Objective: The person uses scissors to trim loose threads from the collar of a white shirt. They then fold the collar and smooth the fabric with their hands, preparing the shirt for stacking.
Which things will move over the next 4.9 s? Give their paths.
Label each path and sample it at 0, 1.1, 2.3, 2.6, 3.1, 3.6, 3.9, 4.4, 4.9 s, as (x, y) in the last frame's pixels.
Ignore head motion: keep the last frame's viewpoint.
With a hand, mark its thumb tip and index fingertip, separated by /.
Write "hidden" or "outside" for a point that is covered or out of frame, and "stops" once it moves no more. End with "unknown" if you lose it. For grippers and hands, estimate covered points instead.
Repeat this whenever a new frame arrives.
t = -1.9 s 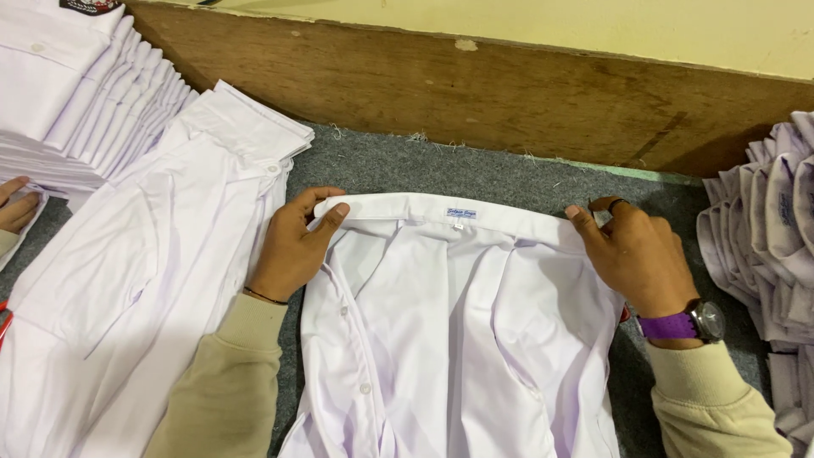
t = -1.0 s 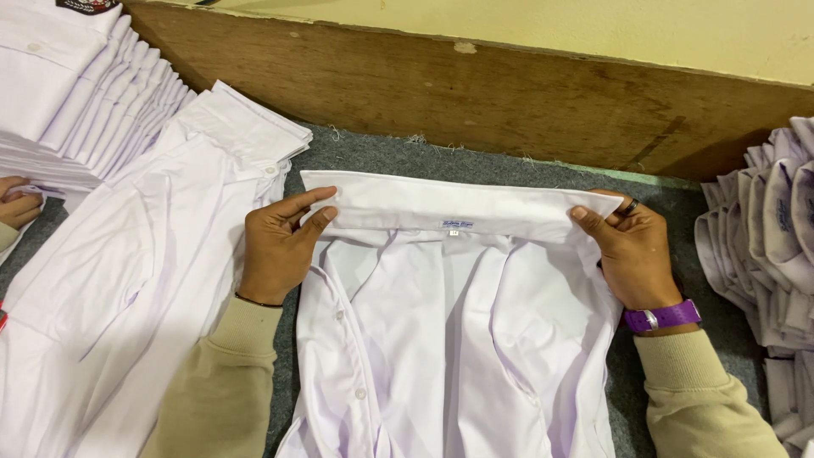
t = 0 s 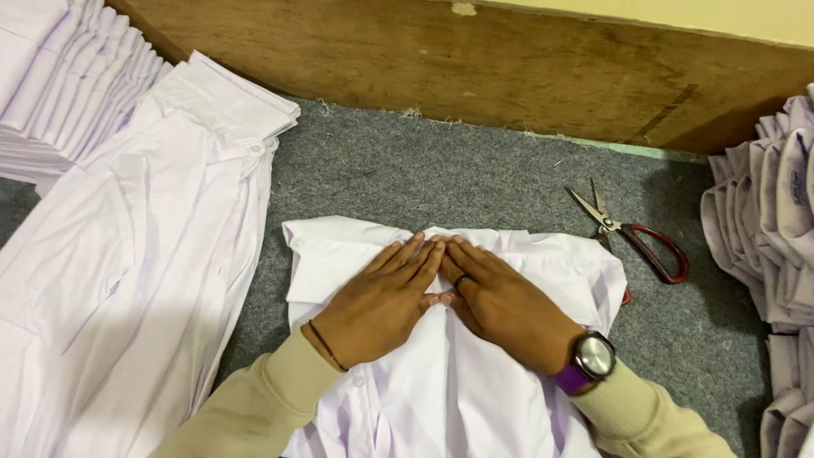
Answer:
white collared shirt: (448, 359) (453, 378) (453, 379) (453, 379) (453, 379) (446, 360) (437, 343) stops
scissors with dark red handles: (632, 237) (633, 249) (625, 242) (623, 239) (664, 195) (408, 235) (410, 236) (419, 231) (424, 231)
left hand: (442, 297)/(447, 250) (426, 280)/(436, 214) (343, 224)/(365, 210) (313, 209)/(337, 196) (290, 227)/(281, 211) (336, 239)/(327, 181) (335, 244)/(334, 178) (333, 228)/(348, 194) (347, 237)/(353, 210)
right hand: (444, 296)/(440, 268) (596, 234)/(597, 209) (614, 255)/(624, 224) (611, 245)/(626, 223) (666, 211)/(677, 173) (422, 252)/(417, 208) (420, 260)/(417, 225) (426, 250)/(427, 218) (428, 248)/(430, 218)

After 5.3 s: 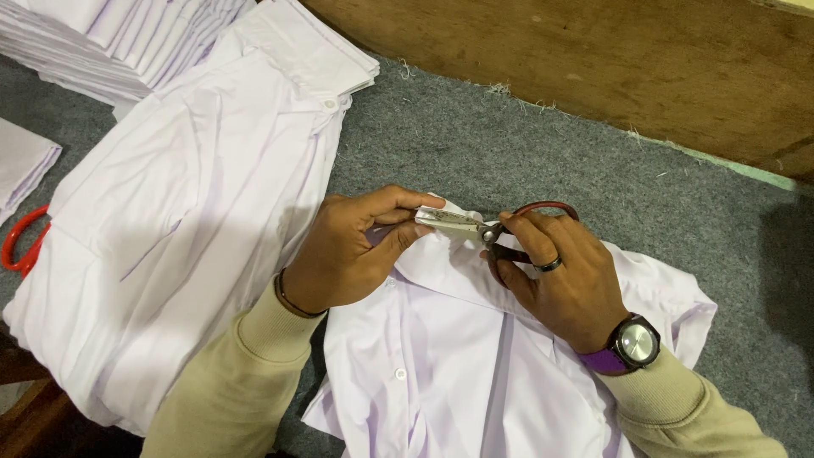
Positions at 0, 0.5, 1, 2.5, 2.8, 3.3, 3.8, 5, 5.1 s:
white collared shirt: (500, 359) (499, 358) (500, 359) (498, 357) (501, 360) (501, 359) (502, 356) (504, 345) (510, 345)
scissors with dark red handles: (505, 234) (505, 239) (526, 227) (644, 193) stops
left hand: (424, 226)/(440, 203) (424, 231)/(442, 208) (407, 200)/(420, 157) (474, 320)/(480, 275) (445, 277)/(442, 274) (407, 238)/(402, 240) (413, 223)/(418, 176) (434, 217)/(432, 205) (423, 207)/(424, 202)
right hand: (492, 252)/(507, 218) (490, 254)/(503, 222) (521, 248)/(534, 207) (501, 315)/(492, 280) (531, 294)/(527, 295) (598, 275)/(601, 285) (612, 266)/(620, 275) (596, 244)/(619, 240) (615, 243)/(650, 258)

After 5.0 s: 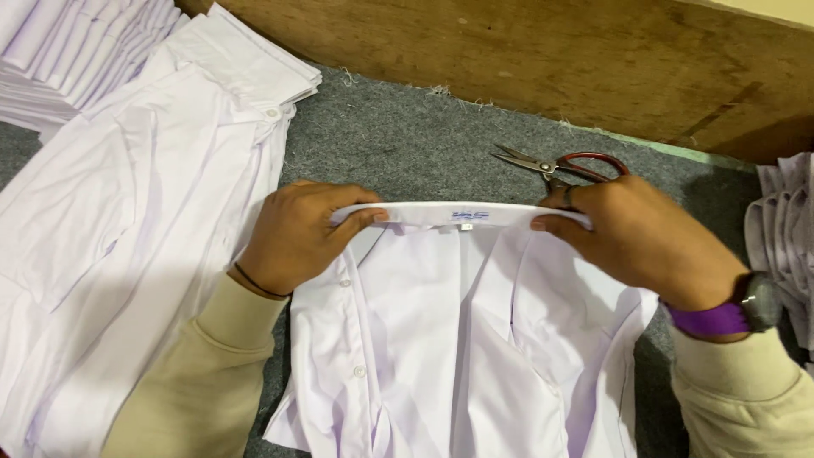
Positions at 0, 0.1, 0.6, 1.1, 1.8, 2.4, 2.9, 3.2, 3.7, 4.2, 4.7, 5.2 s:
white collared shirt: (464, 333) (469, 333) (471, 321) (473, 318) (471, 316) (472, 320) (472, 318) (470, 316) (468, 320) (474, 325) (480, 314) (475, 321)
left hand: (381, 214)/(379, 203) (368, 204)/(371, 200) (353, 183)/(350, 180) (344, 183)/(339, 167) (354, 190)/(358, 182) (348, 182)/(347, 171) (337, 178)/(336, 173) (337, 171)/(335, 165) (361, 192)/(353, 174) (501, 186)/(501, 172) (514, 160)/(502, 162) (508, 159)/(509, 142)
right hand: (536, 226)/(557, 220) (553, 222)/(586, 233) (610, 199)/(608, 207) (621, 187)/(608, 185) (621, 190)/(607, 187) (618, 193)/(606, 190) (623, 195)/(611, 190) (620, 194)/(609, 189) (595, 201)/(592, 199) (538, 202)/(559, 190) (566, 209)/(564, 164) (557, 228)/(541, 226)

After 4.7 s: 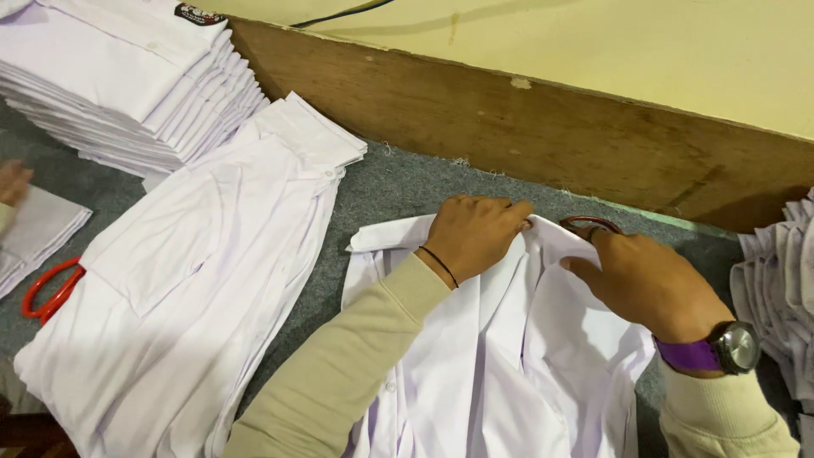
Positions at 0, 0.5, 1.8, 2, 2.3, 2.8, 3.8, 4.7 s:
white collared shirt: (493, 350) (490, 351) (477, 359) (479, 359) (481, 353) (494, 357) (492, 353) (474, 356)
left hand: (525, 220)/(515, 221) (520, 218)/(521, 205) (544, 240)/(539, 237) (548, 245)/(542, 241) (553, 246)/(535, 241) (558, 239)/(557, 250) (459, 228)/(444, 228) (434, 227)/(430, 224)
right hand: (567, 262)/(566, 226) (558, 272)/(546, 272) (538, 260)/(554, 240) (542, 255)/(558, 240) (544, 259)/(544, 242) (552, 259)/(554, 250) (570, 228)/(569, 236) (553, 233)/(551, 237)

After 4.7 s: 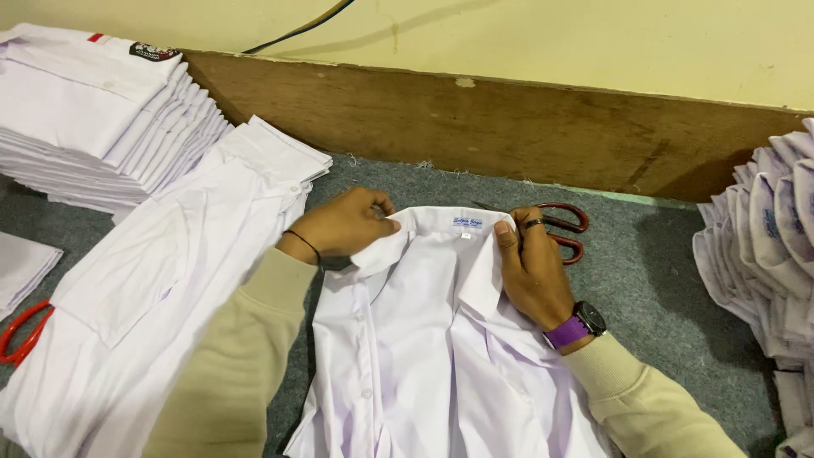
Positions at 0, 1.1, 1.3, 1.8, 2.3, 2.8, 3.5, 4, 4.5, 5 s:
left hand: (395, 228)/(393, 226) (425, 219)/(433, 213) (434, 226)/(436, 212) (421, 217)/(420, 220) (441, 230)/(437, 217) (444, 233)/(439, 232) (425, 223)/(439, 234) (425, 225)/(437, 221) (412, 212)/(418, 209) (420, 246)/(400, 229)
right hand: (506, 219)/(507, 223) (517, 221)/(512, 224) (524, 220)/(516, 224) (512, 220)/(508, 221) (520, 217)/(511, 223) (529, 219)/(516, 226) (524, 224)/(506, 232) (533, 220)/(514, 229) (509, 221)/(505, 206) (487, 301)/(496, 291)

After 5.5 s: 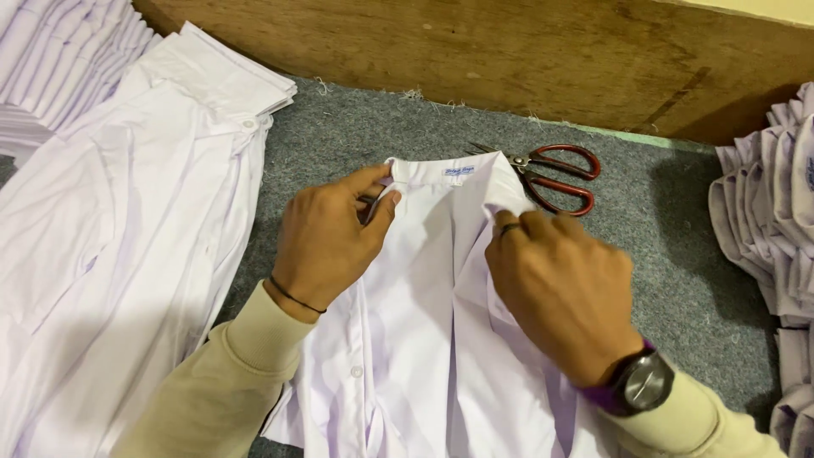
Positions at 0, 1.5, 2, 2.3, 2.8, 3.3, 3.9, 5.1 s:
left hand: (393, 196)/(393, 170) (439, 219)/(430, 199) (441, 224)/(445, 218) (437, 220)/(443, 221) (386, 182)/(393, 198) (412, 205)/(408, 174) (425, 225)/(449, 201) (439, 221)/(448, 215)
right hand: (497, 220)/(527, 258) (474, 225)/(464, 218) (463, 225)/(455, 222) (463, 233)/(458, 226) (475, 219)/(476, 209) (477, 211)/(480, 201) (454, 233)/(473, 214) (468, 237)/(473, 230)

